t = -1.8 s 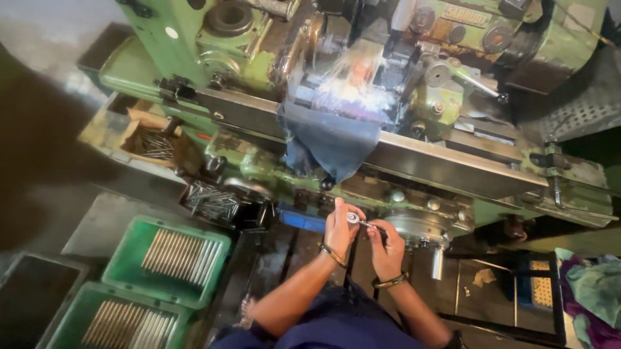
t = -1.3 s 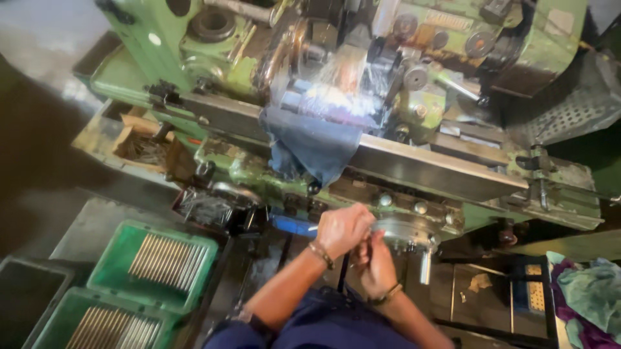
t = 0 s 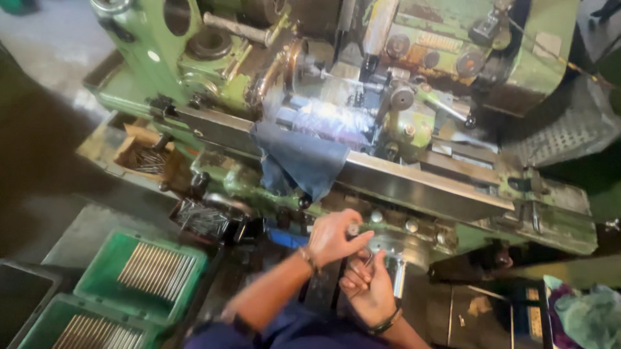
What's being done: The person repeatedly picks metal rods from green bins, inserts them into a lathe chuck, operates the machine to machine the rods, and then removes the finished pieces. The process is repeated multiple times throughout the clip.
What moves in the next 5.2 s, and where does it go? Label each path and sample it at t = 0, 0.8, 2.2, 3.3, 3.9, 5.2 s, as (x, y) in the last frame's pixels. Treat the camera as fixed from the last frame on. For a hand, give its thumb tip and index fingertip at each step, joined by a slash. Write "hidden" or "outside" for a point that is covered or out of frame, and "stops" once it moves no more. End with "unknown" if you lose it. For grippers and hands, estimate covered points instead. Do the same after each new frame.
steel rod: (353, 232) (307, 180) hidden (360, 108) (358, 116) (355, 116)
steel rod: (344, 80) (344, 80) (354, 96) (345, 100) hidden (335, 117)
small metal clamp collar: (353, 230) (281, 178) hidden (346, 108) (340, 117) (333, 112)
small metal wrench: (370, 259) (444, 123) hidden hidden hidden hidden
tailstock lever with black knob: (448, 109) (448, 109) (435, 113) (427, 109) (423, 104) (413, 91)
left hand: (367, 233)/(355, 225) (296, 165)/(297, 153) (344, 84)/(346, 91) (345, 85)/(345, 91) (340, 88)/(340, 94) (330, 85)/(332, 89)
right hand: (383, 249)/(363, 256) (456, 130)/(455, 122) (451, 129)/(454, 126) (446, 127)/(451, 132) (443, 126)/(448, 132) (445, 123)/(446, 114)

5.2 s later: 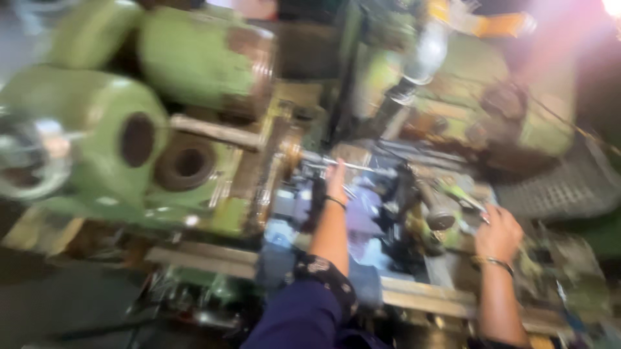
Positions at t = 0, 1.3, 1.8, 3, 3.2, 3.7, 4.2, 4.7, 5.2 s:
steel rod: (343, 188) outside outside outside outside outside outside hidden hidden
tailstock lever with black knob: (464, 198) (518, 215) stops
left hand: (340, 158)/(339, 158) outside/(391, 324) outside outside outside outside outside outside outside
right hand: (489, 219)/(488, 207) outside (469, 333)/(469, 331) outside outside outside outside outside outside

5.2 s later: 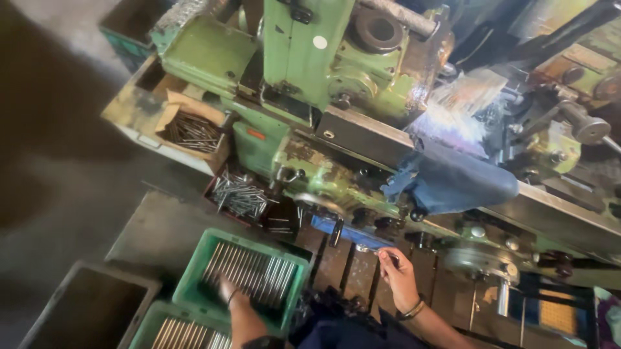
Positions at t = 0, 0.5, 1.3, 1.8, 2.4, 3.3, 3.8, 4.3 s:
steel rod: hidden hidden hidden hidden (460, 281) (501, 295) (460, 304) (461, 312)
small metal clamp collar: (362, 248) (365, 238) (403, 262) (413, 265) (463, 275) (510, 296) (483, 274) (496, 284)
small metal wrench: (381, 253) (380, 243) (422, 266) (434, 271) (482, 284) (507, 303) (518, 291) (538, 302)
left hand: (228, 275)/(214, 271) (197, 338)/(186, 332) (217, 344)/(199, 340) (275, 288)/(280, 278) (459, 262)/(462, 259) (533, 298)/(522, 297) (457, 246)/(471, 269) (465, 252)/(478, 276)
right hand: (383, 254)/(377, 255) (385, 240)/(381, 241) (425, 267)/(419, 266) (437, 274)/(428, 272) (485, 289)/(477, 282) (522, 302)/(507, 312) (526, 298)/(529, 292) (546, 307)/(551, 304)

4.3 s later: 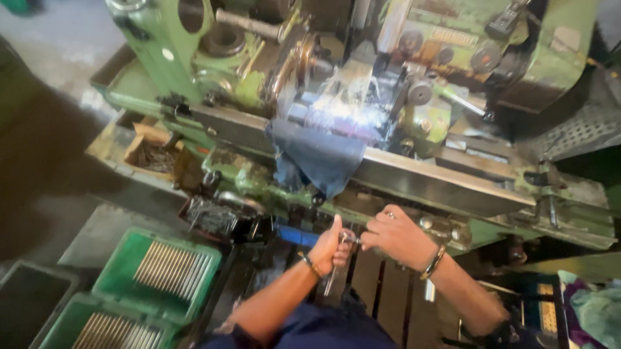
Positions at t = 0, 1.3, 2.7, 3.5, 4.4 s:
steel rod: (334, 271) (344, 232) (348, 261) (356, 82) (339, 64)
small metal clamp collar: (346, 237) (345, 228) hidden (336, 68) hidden
tailstock lever with black knob: (464, 103) (464, 103) (464, 103) (455, 90) (433, 102)
left hand: (336, 215)/(351, 237) (351, 216)/(351, 219) (336, 210)/(332, 225) (337, 108)/(333, 100) (340, 71)/(341, 76)
right hand: (368, 246)/(371, 242) (358, 237)/(366, 228) (378, 252)/(393, 246) (478, 104)/(475, 104) (447, 113)/(451, 119)

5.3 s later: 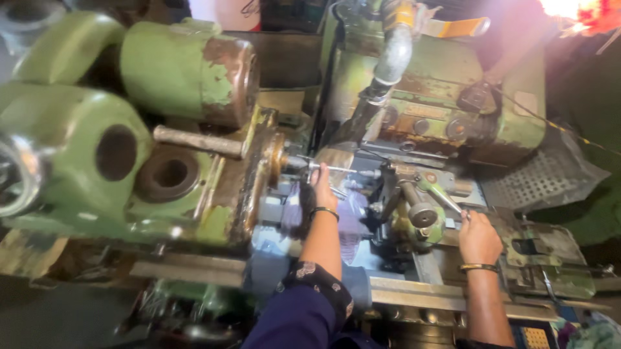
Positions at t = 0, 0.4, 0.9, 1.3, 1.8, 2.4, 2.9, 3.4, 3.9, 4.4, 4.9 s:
steel rod: (332, 189) (332, 189) (339, 188) (365, 182) outside outside outside outside outside outside outside
steel rod: (333, 169) (342, 170) (354, 169) (354, 169) (354, 169) (354, 169) hidden hidden hidden hidden hidden
small metal clamp collar: hidden hidden hidden hidden (379, 299) outside outside outside outside outside outside
small metal wrench: hidden hidden (520, 233) (475, 268) (426, 306) (373, 348) outside outside outside outside outside
tailstock lever with black knob: (443, 197) (445, 198) (474, 198) stops
left hand: (323, 165)/(324, 163) (321, 166)/(323, 165) (326, 162)/(324, 161) (337, 158)/(331, 148) (422, 324)/(409, 292) outside outside outside outside outside outside
right hand: (465, 213)/(469, 217) (465, 214)/(469, 219) (516, 228)/(513, 217) (528, 331)/(516, 330) (467, 311)/(470, 302) (390, 339)/(378, 339) outside outside outside outside outside

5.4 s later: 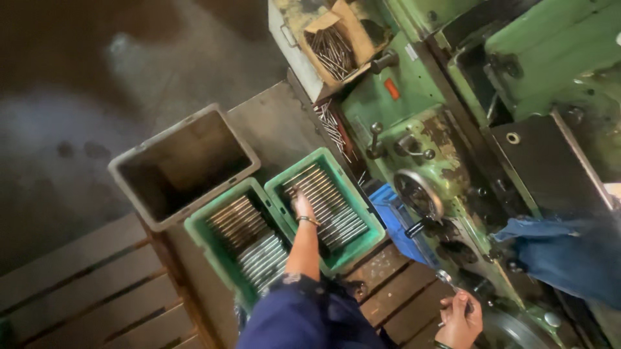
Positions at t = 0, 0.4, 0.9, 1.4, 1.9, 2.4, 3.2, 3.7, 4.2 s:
steel rod: hidden hidden hidden hidden (421, 301) outside outside outside outside
small metal clamp collar: (443, 276) (438, 277) (442, 268) (460, 290) (509, 323) outside outside outside outside
small metal wrench: (458, 292) (450, 292) (456, 280) (476, 304) (528, 345) outside outside outside outside
left hand: (293, 181)/(301, 190) (325, 201)/(306, 189) (277, 238)/(271, 232) (270, 239)/(266, 229) (451, 264)/(456, 267) (571, 343)/outside outside outside outside
right hand: (462, 296)/(460, 292) (459, 294)/(458, 291) (462, 283)/(459, 281) (480, 309)/(477, 305) outside/(526, 341) outside outside outside outside

